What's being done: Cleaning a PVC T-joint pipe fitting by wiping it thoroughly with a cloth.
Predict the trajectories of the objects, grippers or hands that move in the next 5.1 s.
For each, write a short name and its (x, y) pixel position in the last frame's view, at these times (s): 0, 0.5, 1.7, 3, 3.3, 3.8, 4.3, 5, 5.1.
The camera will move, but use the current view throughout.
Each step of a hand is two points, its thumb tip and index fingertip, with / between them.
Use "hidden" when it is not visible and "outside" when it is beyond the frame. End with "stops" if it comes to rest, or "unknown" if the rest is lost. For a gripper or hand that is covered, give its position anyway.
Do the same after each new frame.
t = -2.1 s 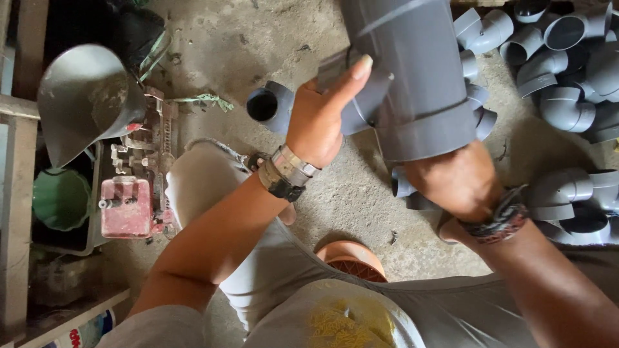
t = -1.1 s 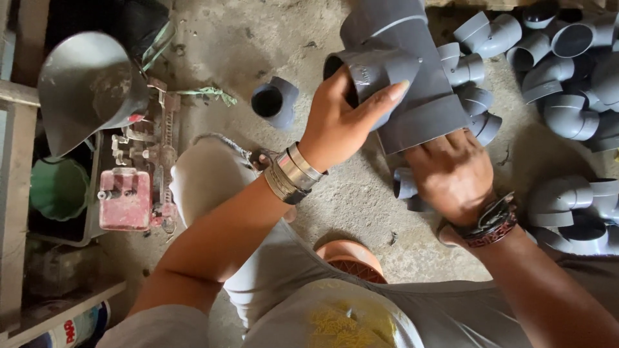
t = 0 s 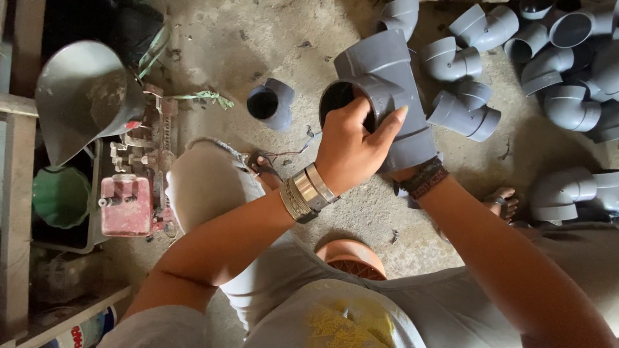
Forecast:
large gray PVC T-joint: (383, 101) (377, 99) (410, 140) (398, 83) (348, 57) (373, 79) (393, 113) (420, 133) (424, 133)
dark blue-gray cloth: hidden hidden hidden (430, 169) (426, 138) (394, 111) (409, 132) (474, 105) (482, 122)
left hand: (408, 106)/(389, 112) (388, 85)/(377, 104) (416, 137)/(406, 149) (383, 107)/(368, 101) (342, 73)/(331, 71) (370, 109)/(366, 96) (385, 134)/(383, 137) (397, 142)/(389, 144) (395, 139)/(388, 141)
right hand: (387, 152)/(391, 147) (370, 156)/(374, 153) (394, 158)/(392, 158) (432, 135)/(427, 127) (426, 125)/(419, 115) (414, 143)/(414, 102) (394, 137)/(389, 92) (486, 64)/(469, 42) (488, 63)/(462, 53)

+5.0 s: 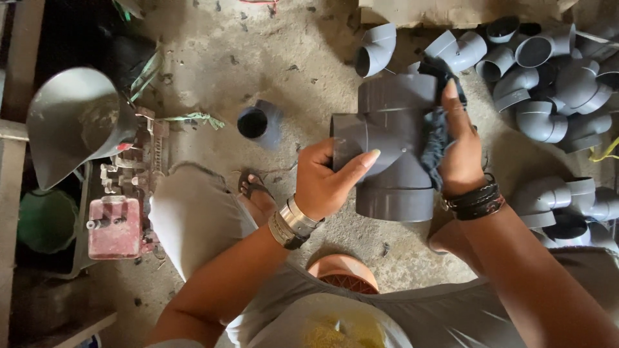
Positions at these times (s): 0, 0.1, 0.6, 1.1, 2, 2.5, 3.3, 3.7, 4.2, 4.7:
large gray PVC T-joint: (392, 147) (395, 147) (395, 140) (378, 136) (363, 162) (384, 167) (381, 161) (377, 150) (366, 154) (345, 134)
dark blue-gray cloth: (438, 121) (447, 136) (446, 147) (414, 156) (397, 144) (437, 121) (411, 121) (416, 124) (393, 145) (374, 154)
left hand: (371, 156)/(365, 158) (369, 153)/(363, 155) (372, 137)/(355, 139) (350, 111)/(339, 98) (362, 140)/(369, 137) (361, 130)/(382, 149) (400, 181)/(386, 144) (387, 174)/(372, 131) (369, 146)/(365, 126) (334, 119)/(343, 112)
right hand: (444, 85)/(430, 66) (447, 84)/(426, 76) (455, 99)/(425, 93) (429, 118)/(451, 79) (399, 178)/(382, 139) (457, 100)/(444, 77) (433, 100)/(436, 64) (433, 112)/(453, 74) (404, 130)/(423, 96) (375, 174)/(376, 139)

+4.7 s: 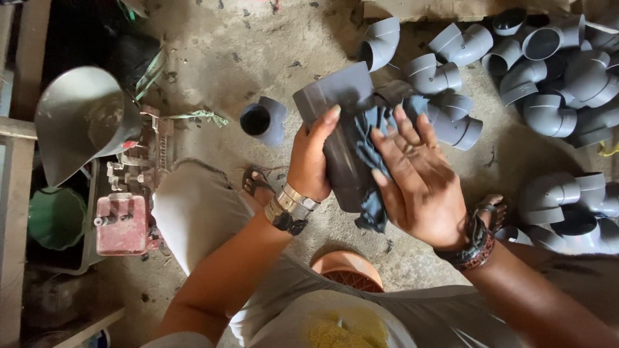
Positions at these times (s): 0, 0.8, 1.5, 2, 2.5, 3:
large gray PVC T-joint: (348, 130) (352, 126) (370, 128) (357, 124) (369, 128) (363, 123)
dark blue-gray cloth: (377, 150) (398, 176) (390, 177) (404, 189) (385, 185) (403, 174)
left hand: (336, 115)/(346, 108) (309, 99)/(352, 100) (349, 126)/(374, 130) (320, 105)/(353, 104) (342, 114)/(366, 119) (320, 107)/(353, 110)
right hand: (378, 170)/(379, 134) (410, 200)/(407, 164) (400, 218)/(389, 185) (426, 196)/(421, 178) (397, 205)/(385, 188) (414, 191)/(409, 173)

